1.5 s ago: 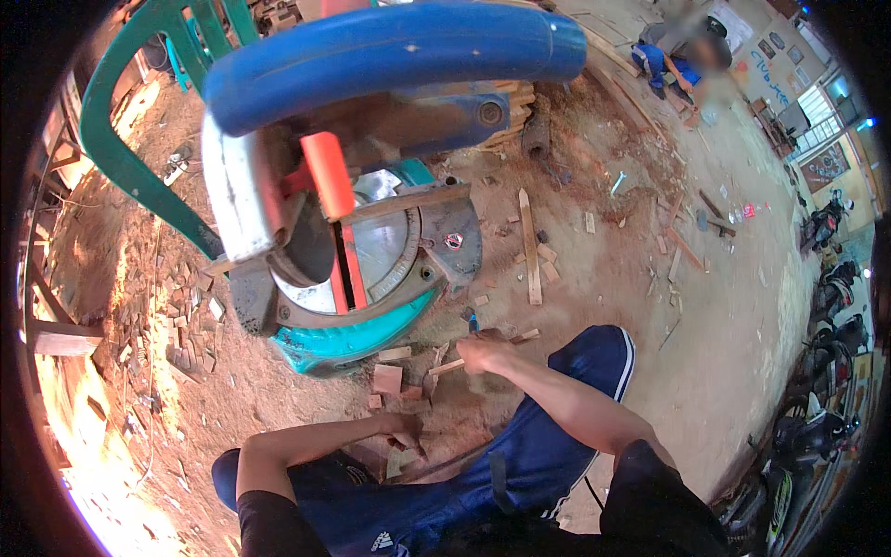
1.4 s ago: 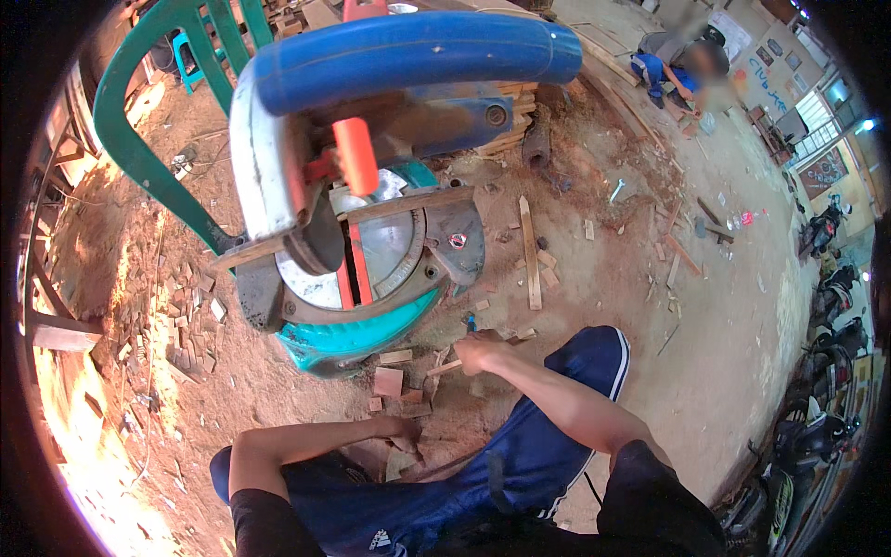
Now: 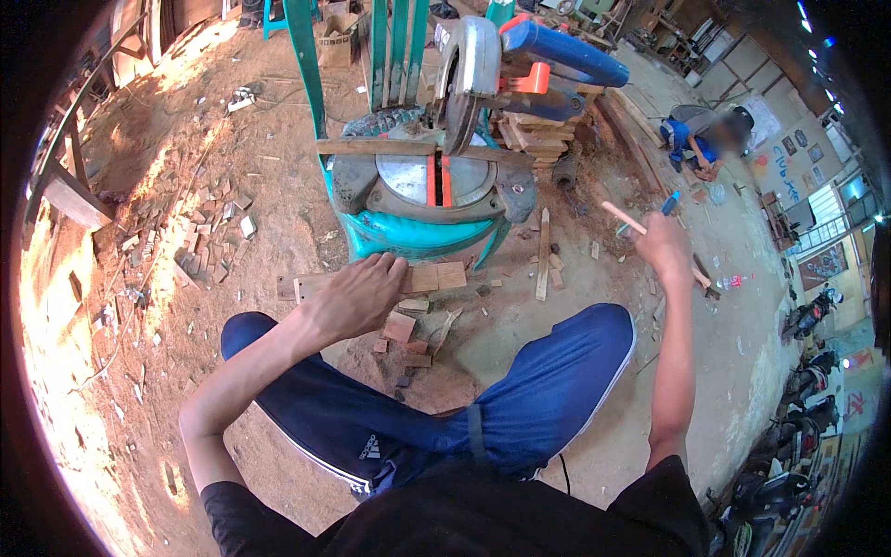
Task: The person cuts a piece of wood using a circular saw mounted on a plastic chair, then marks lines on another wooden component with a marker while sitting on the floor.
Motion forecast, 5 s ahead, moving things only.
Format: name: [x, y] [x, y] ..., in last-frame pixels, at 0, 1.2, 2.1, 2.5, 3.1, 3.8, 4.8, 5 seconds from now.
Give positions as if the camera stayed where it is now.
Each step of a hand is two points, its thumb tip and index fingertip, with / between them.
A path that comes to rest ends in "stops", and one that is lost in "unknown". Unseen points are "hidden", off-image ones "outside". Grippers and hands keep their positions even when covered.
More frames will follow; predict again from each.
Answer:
miter saw with blue handle: [494, 86] [494, 86] [494, 86] [514, 73] [509, 76] [519, 75] [508, 81] [508, 81]
flat wooden plank: [379, 281] [383, 171] [374, 176] [380, 165] [407, 182] [418, 163] stops
blue marker-like glue bottle: [668, 206] hidden [727, 174] [655, 34] [632, 35] [595, 28] [527, 174] [528, 175]
left hand: [391, 296]/[393, 276] [368, 196]/[395, 171] [374, 199]/[378, 166] [372, 181]/[381, 149] [401, 199]/[412, 166] [407, 174]/[411, 161] [392, 169]/[389, 159] [391, 171]/[389, 160]
right hand: [634, 235]/[645, 236] [543, 399]/[547, 400] [681, 169]/[691, 156] [555, 79]/[583, 26] [548, 69]/[571, 41] [552, 39]/[577, 25] [551, 189]/[545, 167] [545, 193]/[541, 167]

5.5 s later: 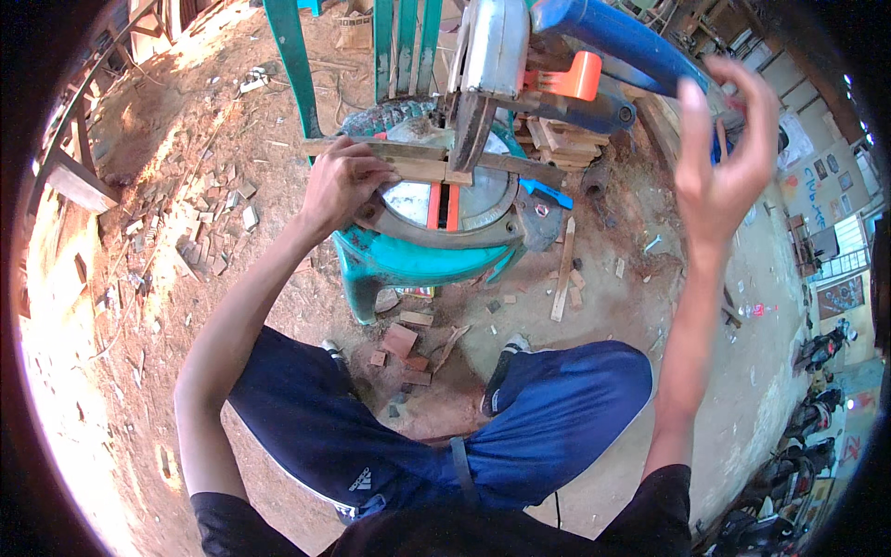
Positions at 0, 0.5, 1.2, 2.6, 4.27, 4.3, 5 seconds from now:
miter saw with blue handle: [536, 72] [523, 112] [571, 90] [539, 134] [520, 137] stops
left hand: [388, 179]/[386, 169] [394, 171]/[392, 160] [396, 167]/[392, 154] [405, 180]/[374, 131] [408, 184]/[381, 137] stops
right hand: [689, 78]/[711, 63] [558, 86]/[614, 82] [617, 116]/[630, 86] [580, 205]/[606, 156] [565, 212]/[589, 172] [564, 212]/[589, 173] [579, 217]/[590, 173]

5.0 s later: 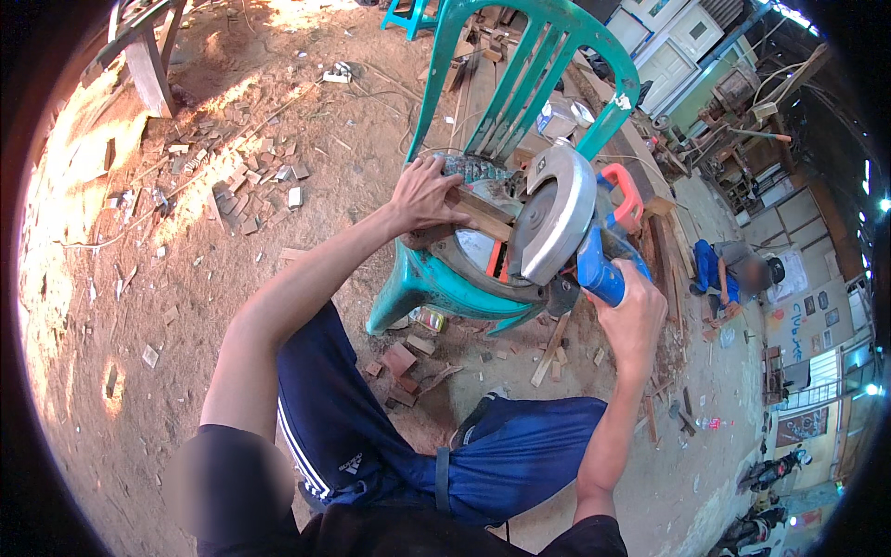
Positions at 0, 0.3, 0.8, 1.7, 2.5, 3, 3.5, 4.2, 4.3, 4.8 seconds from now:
right hand: [597, 294]/[615, 266] [595, 296]/[611, 268] [597, 298]/[612, 268] [596, 301]/[611, 272] [594, 301]/[609, 273] [597, 310]/[609, 277] [598, 312]/[608, 278] stops

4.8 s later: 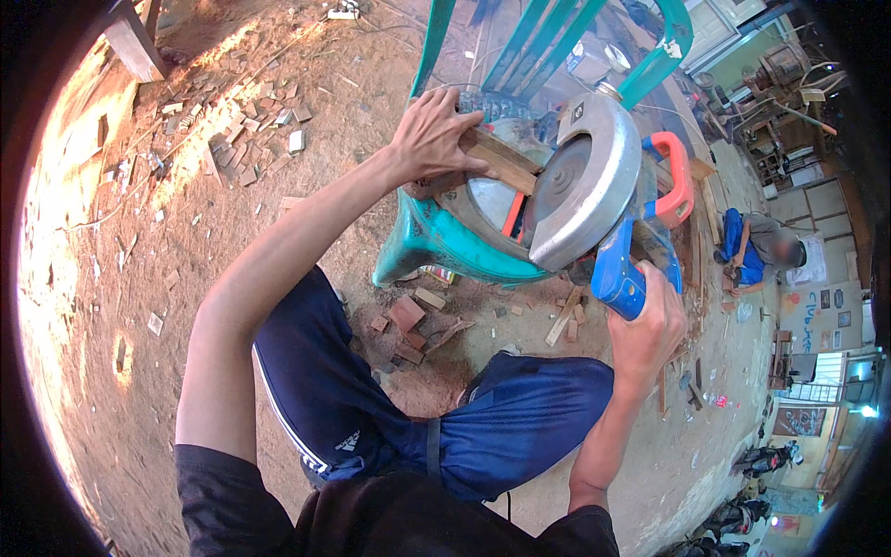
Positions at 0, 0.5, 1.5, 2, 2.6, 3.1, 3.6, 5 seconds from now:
miter saw with blue handle: [596, 195] [595, 195] [599, 197] [602, 192] [599, 192] [608, 187] [634, 155] [632, 136]
flat wooden plank: [497, 159] [499, 159] [505, 160] [502, 158] [502, 157] [500, 159] [476, 147] [428, 140]
blue marker-like glue bottle: hidden hidden hidden hidden hidden hidden [608, 259] [584, 233]
left hand: [488, 174]/[478, 115] [487, 172]/[478, 113] [493, 174]/[484, 115] [494, 174]/[485, 118] [493, 170]/[487, 115] [488, 171]/[485, 115] [464, 146]/[471, 93] [400, 144]/[392, 120]
right hand: [623, 294]/[642, 263] [623, 294]/[640, 264] [620, 293]/[640, 267] [625, 295]/[640, 270] [624, 296]/[639, 269] [622, 283]/[650, 251] [673, 206]/[703, 193] [593, 268]/[606, 249]

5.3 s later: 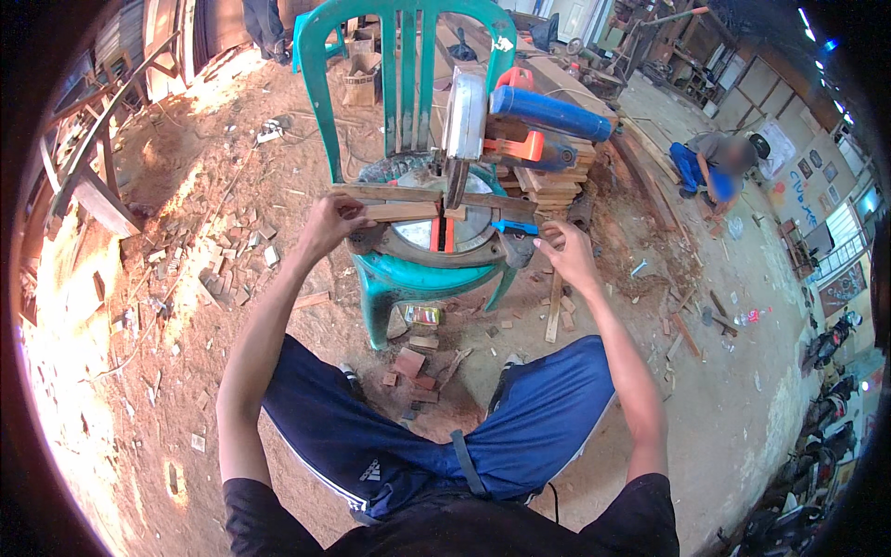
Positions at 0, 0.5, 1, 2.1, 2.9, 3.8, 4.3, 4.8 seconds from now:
flat wooden plank: [390, 212] [392, 210] [421, 211] [375, 213] [380, 213] [390, 229] [390, 269] [442, 334]
small wooden offcut block: [455, 212] [455, 212] [455, 212] [455, 212] [496, 205] [519, 215] [481, 215] [447, 281]
blue marker-like glue bottle: [517, 227] [516, 227] [518, 225] [561, 223] [507, 241] [524, 228] [533, 265] [489, 318]
left hand: [367, 221]/[359, 206] [370, 218]/[364, 203] [406, 222]/[399, 207] [343, 221]/[342, 205] [344, 222]/[345, 208] [366, 248]/[362, 231] [378, 297]/[378, 292] [430, 362]/[436, 347]
right hand: [535, 244]/[544, 227] [529, 237]/[535, 215] [527, 238]/[532, 218] [572, 228]/[561, 235] [518, 243]/[502, 217] [513, 242]/[523, 222] [502, 277]/[505, 257] [453, 322]/[467, 333]

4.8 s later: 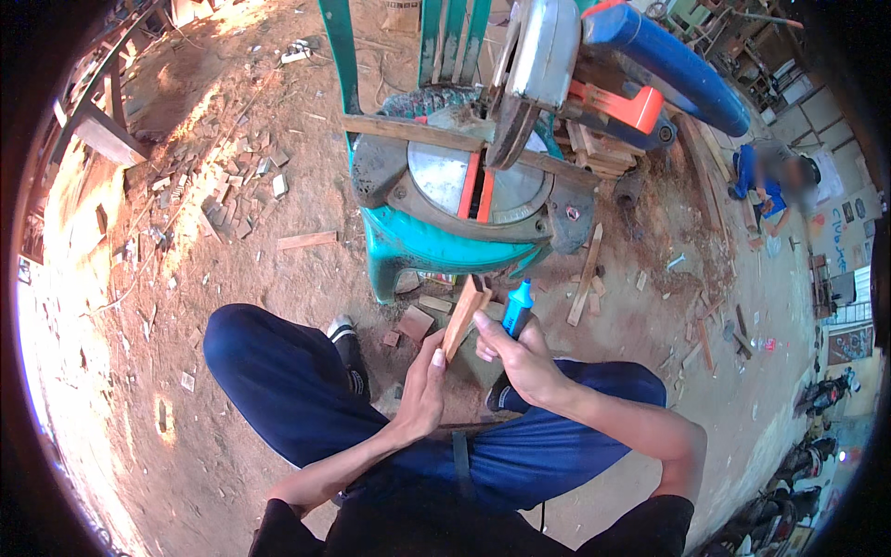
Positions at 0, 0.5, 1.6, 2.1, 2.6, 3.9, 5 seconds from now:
flat wooden plank: [458, 320] [452, 324] [449, 333] [450, 336] [454, 341] [481, 370] [481, 382]
small wooden offcut block: [479, 295] [464, 302] [463, 304] [464, 310] [468, 317] [430, 292] [457, 340]
blue marker-like glue bottle: [518, 308] [515, 308] [516, 301] [522, 309] [523, 310] [523, 295] [535, 354]
left hand: [438, 355]/[448, 331] [436, 362]/[448, 329] [435, 367]/[445, 336] [436, 373]/[444, 337] [443, 374]/[448, 340] [415, 285]/[430, 299] [448, 352]/[457, 312]
right hand: [475, 316]/[489, 332] [458, 328]/[463, 298] [452, 332]/[460, 298] [457, 341]/[461, 307] [462, 343]/[462, 306] [478, 309]/[473, 313] [471, 366]/[474, 341]

